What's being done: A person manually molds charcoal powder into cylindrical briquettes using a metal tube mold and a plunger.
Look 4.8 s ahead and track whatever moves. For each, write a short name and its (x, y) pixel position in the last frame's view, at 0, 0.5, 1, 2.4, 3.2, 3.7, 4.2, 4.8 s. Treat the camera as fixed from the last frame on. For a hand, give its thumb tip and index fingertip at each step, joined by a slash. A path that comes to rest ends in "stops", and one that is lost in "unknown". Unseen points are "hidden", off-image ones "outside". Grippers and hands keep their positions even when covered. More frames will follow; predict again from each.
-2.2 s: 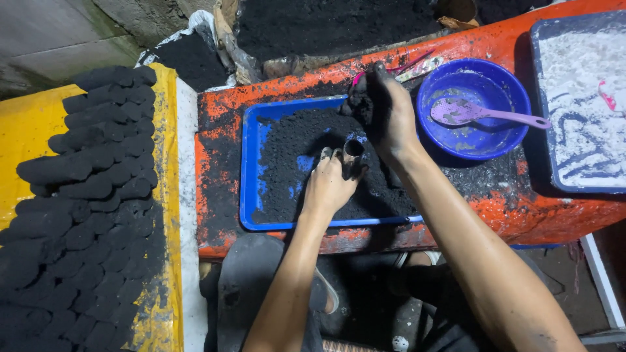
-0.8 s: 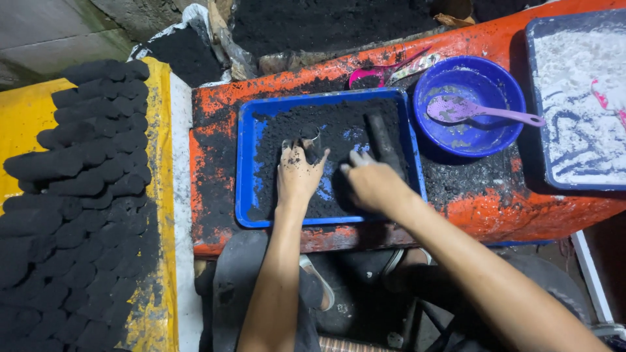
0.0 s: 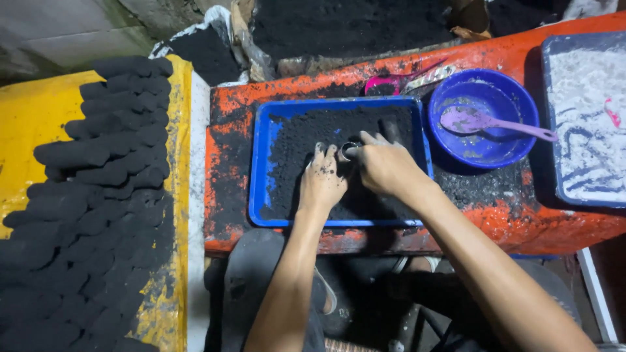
metal tube mold: (349, 154) (342, 149) (357, 156) (353, 171) stops
black plunger rod: (392, 137) (394, 150) (412, 131) (353, 155) (339, 160) (343, 155) (344, 155) (344, 160)
left hand: (338, 176)/(333, 145) (355, 162)/(335, 151) (363, 172)/(345, 157) (362, 181)/(344, 161) (357, 180)/(345, 161) (353, 169)/(347, 171) (357, 175)/(345, 174) (365, 178)/(348, 178)
right hand: (364, 172)/(357, 158) (402, 185)/(407, 147) (435, 121)/(436, 108) (359, 154)/(377, 148) (355, 152)/(359, 151) (347, 156)/(359, 139) (341, 160)/(357, 141) (346, 155)/(353, 141)

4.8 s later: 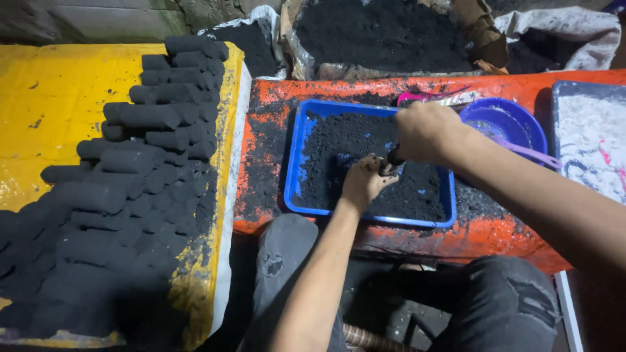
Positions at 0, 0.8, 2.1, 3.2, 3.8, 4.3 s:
metal tube mold: (386, 169) (407, 165) (383, 177) (390, 180) (395, 178) (396, 194)
black plunger rod: (396, 154) (456, 180) (408, 227) (415, 224) (417, 221) (375, 238)
cylindrical charcoal briquette: hidden hidden hidden (383, 145) (389, 139) (427, 158)
left hand: (400, 177)/(383, 176) (386, 169)/(367, 151) (391, 155)/(390, 167) (404, 160)/(400, 173) (412, 163)/(405, 171) (428, 191)/(411, 191)
right hand: (401, 149)/(408, 138) (470, 176)/(482, 195) (402, 244)/(411, 228) (405, 230)/(431, 207) (407, 221)/(430, 199) (478, 170)/(463, 170)

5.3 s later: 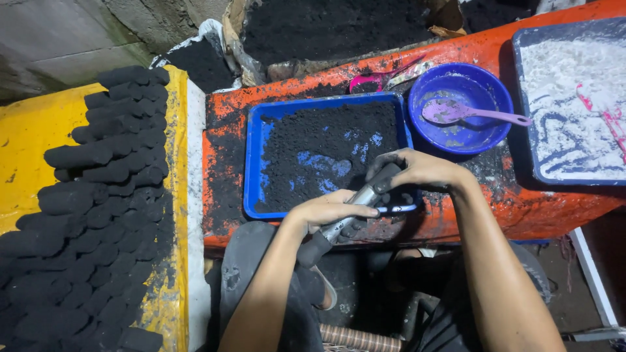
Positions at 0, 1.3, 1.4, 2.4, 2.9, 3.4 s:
metal tube mold: (350, 212) (348, 211) (348, 211) (342, 150) stops
black plunger rod: (314, 249) (312, 250) (312, 249) (393, 191) stops
cylindrical charcoal briquette: (384, 177) (385, 172) (386, 171) (376, 142) (349, 150) (336, 150)
left hand: (376, 210)/(371, 206) (374, 210)/(372, 209) (374, 209)/(371, 209) (350, 164)/(332, 131) (353, 163)/(340, 143) (325, 137)/(317, 136)
right hand: (379, 193)/(369, 183) (378, 182)/(372, 174) (378, 180)/(373, 171) (373, 143)/(367, 132) (351, 155)/(347, 147) (356, 153)/(351, 134)

